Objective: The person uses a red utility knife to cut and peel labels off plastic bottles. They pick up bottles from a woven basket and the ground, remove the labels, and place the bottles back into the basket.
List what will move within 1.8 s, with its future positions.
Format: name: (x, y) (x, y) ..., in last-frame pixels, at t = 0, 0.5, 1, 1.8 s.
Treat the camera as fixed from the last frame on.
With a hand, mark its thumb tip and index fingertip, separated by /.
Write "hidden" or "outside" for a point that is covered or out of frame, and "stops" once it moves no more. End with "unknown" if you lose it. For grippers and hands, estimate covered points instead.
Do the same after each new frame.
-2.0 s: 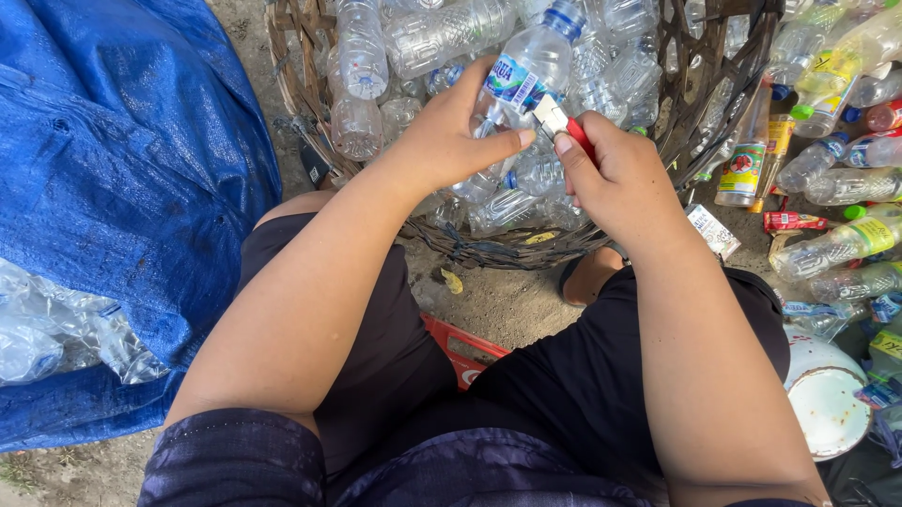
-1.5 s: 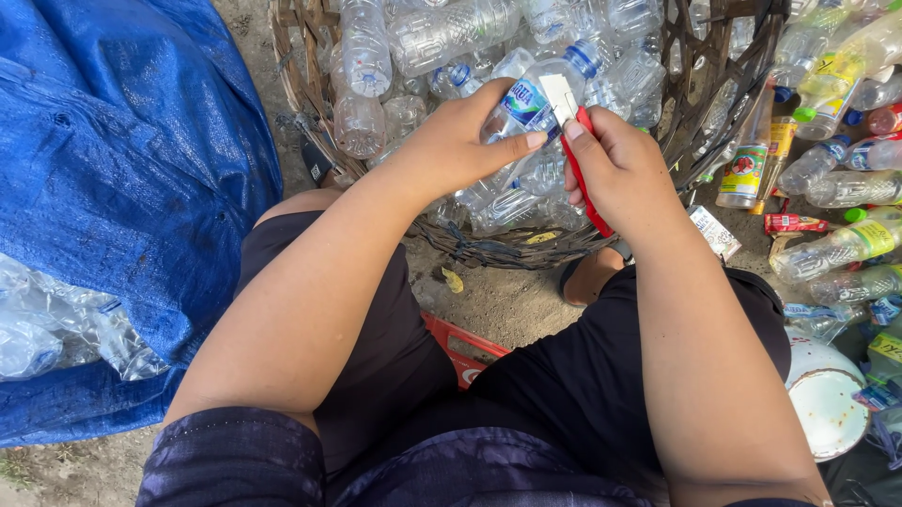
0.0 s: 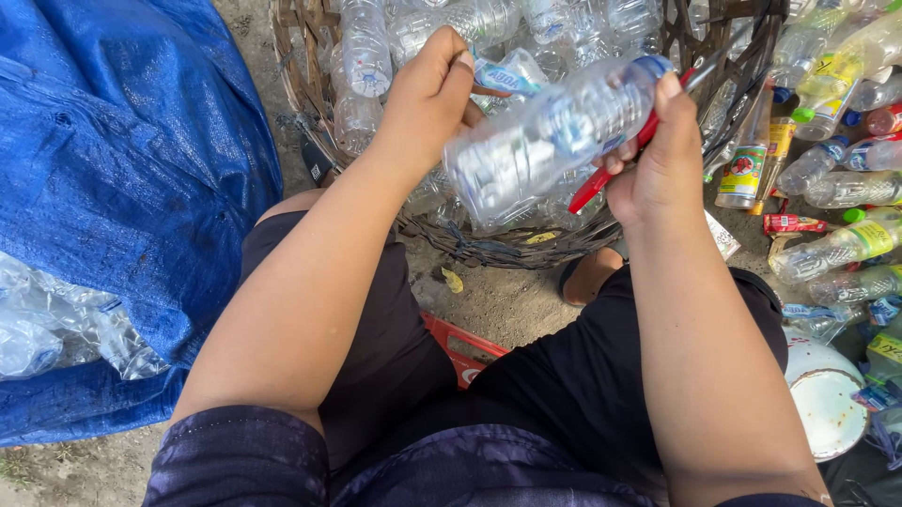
red utility knife: (637, 138) (678, 101) (630, 110) outside
clear water bottle with blue cap: (552, 138) (611, 31) (614, 92) hidden
blue Aqua label: (507, 77) (554, 132) (483, 170) (876, 297)
left hand: (466, 69)/(468, 71) (488, 197)/(479, 210) (468, 159)/(465, 167) (444, 170)/(449, 160)
right hand: (679, 81)/(627, 97) (683, 58)/(692, 40) (610, 78)/(619, 94) outside/(896, 304)

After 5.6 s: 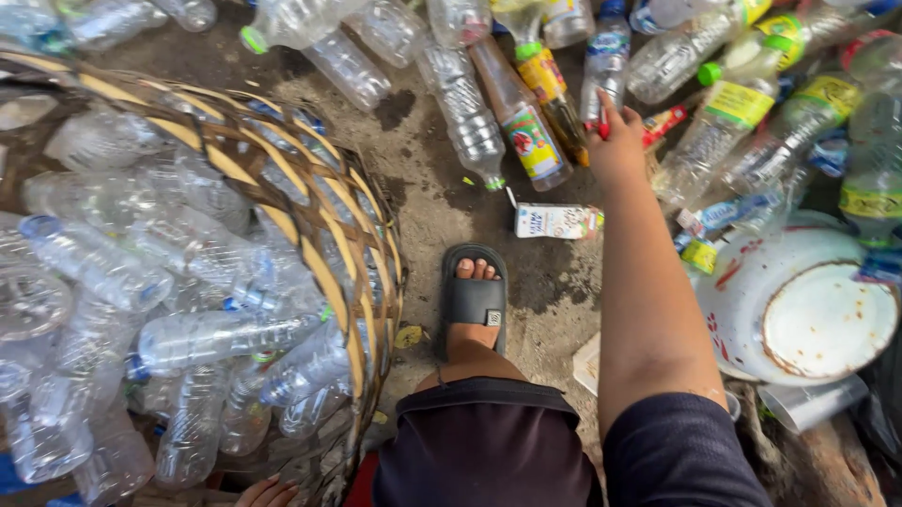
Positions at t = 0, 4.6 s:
red utility knife: (605, 118) outside
small blue-capped bottle with dark label: (606, 63) (535, 73)
right hand: (594, 137)/(601, 93) (728, 5)/outside

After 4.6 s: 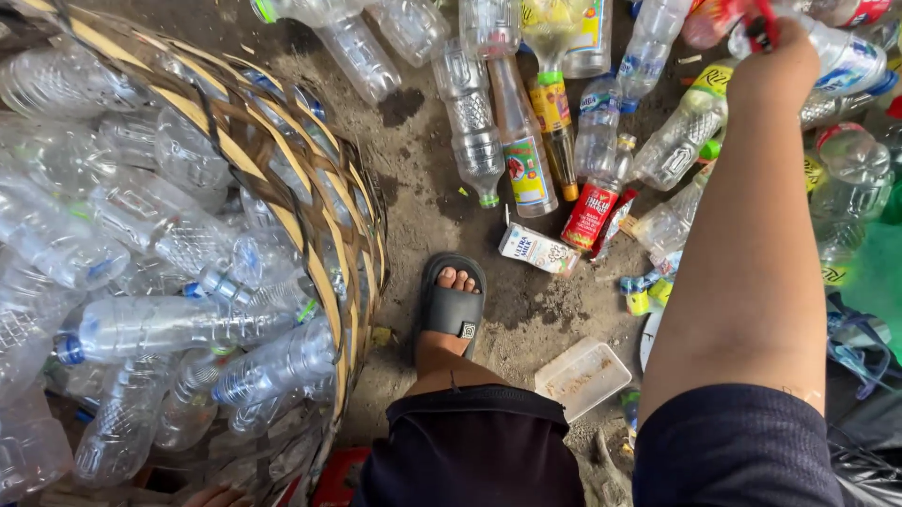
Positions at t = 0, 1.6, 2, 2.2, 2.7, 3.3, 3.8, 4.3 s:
red utility knife: (762, 25) (700, 65) outside (677, 41) (704, 110) (691, 214) (634, 154) (624, 162)
large clear bottle with Aqua label: (826, 56) (812, 12) stops
small clear bottle with blue cap: (651, 45) (651, 45) (651, 45) (629, 33) (616, 134) stops
right hand: (768, 61)/(770, 27) (707, 103)/(704, 68) (727, 35)/outside (694, 85)/(686, 48) (718, 151)/(723, 111) (664, 229)/(661, 207) (589, 177)/(613, 184) (571, 180)/(595, 193)

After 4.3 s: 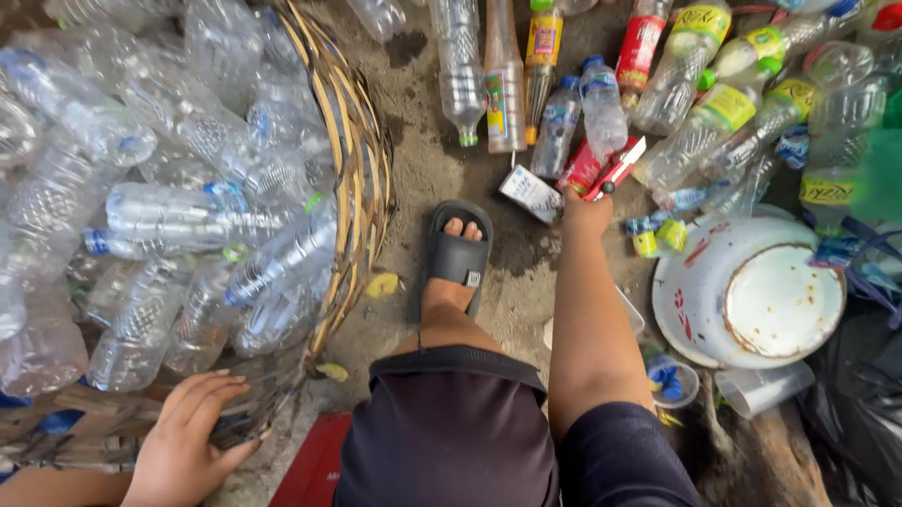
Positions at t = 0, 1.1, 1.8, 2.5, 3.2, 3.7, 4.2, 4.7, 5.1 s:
red utility knife: (616, 169) (794, 293) outside outside (834, 371) (868, 357) outside (461, 438) outside
red-labelled tea bottle with yellow neck ring: (586, 163) hidden hidden outside outside outside outside hidden outside
left hand: (253, 442)/(243, 390) (279, 456)/(251, 400) outside/(80, 497) outside unknown
right hand: (566, 183)/(588, 198) (721, 293)/(729, 296) outside outside (778, 385)/(819, 402) (797, 373)/(841, 384) (854, 368)/(876, 388) (305, 437)/(346, 368) outside

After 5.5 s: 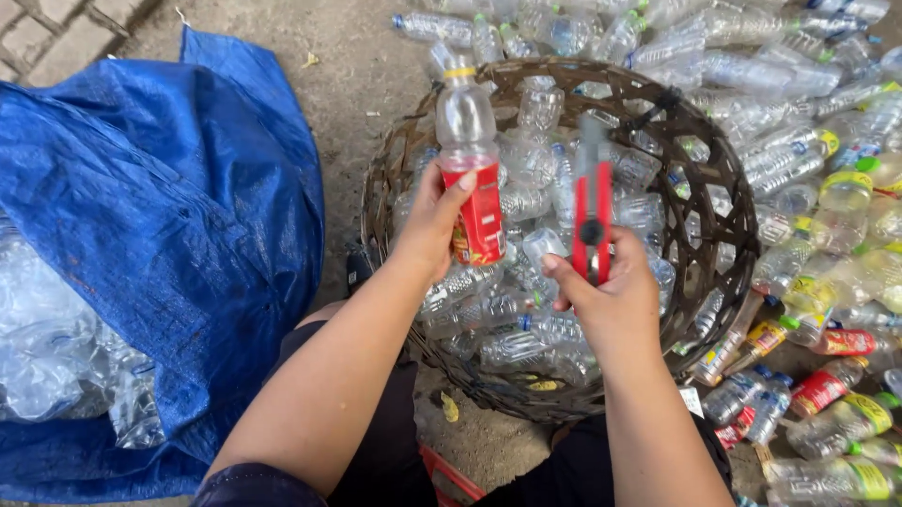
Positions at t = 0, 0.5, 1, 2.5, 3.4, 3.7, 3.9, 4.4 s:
red utility knife: (592, 204) (548, 229) (552, 229) (542, 232) stops
red-labelled tea bottle with yellow neck ring: (469, 166) (462, 159) (488, 164) stops
left hand: (470, 175)/(464, 156) (443, 159)/(449, 158) (474, 171)/(477, 162) (470, 167)/(474, 158) (477, 170)/(474, 152) (481, 173)/(473, 153) stops
right hand: (548, 258)/(582, 240) (551, 264)/(553, 251) (557, 264)/(557, 252) (542, 268)/(546, 255) (541, 276)/(558, 255) stops

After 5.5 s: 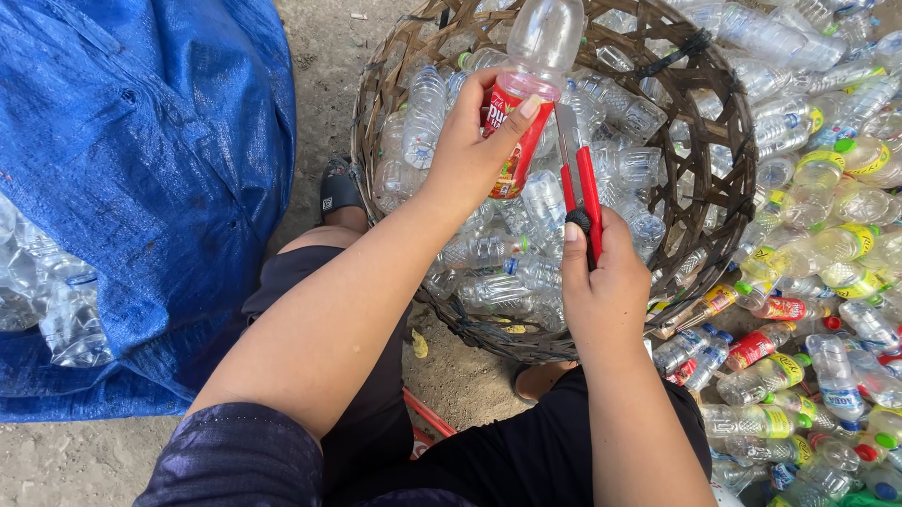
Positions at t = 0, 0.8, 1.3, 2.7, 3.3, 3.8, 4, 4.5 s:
red utility knife: (581, 186) (574, 188) (568, 188) (553, 196) (547, 204) (549, 210) (548, 213) (546, 220)
red-labelled tea bottle with yellow neck ring: (527, 90) (526, 93) (522, 89) (508, 82) (502, 78) stops
left hand: (531, 110)/(509, 74) (530, 111)/(506, 75) (525, 105)/(505, 74) (514, 93)/(492, 63) (509, 88)/(489, 62) stops
right hand: (572, 234)/(592, 213) (565, 234)/(585, 214) (561, 237)/(576, 214) (550, 244)/(568, 223) (544, 250)/(568, 222) (546, 255)/(567, 230) (545, 257)/(565, 234) (543, 263)/(563, 243)

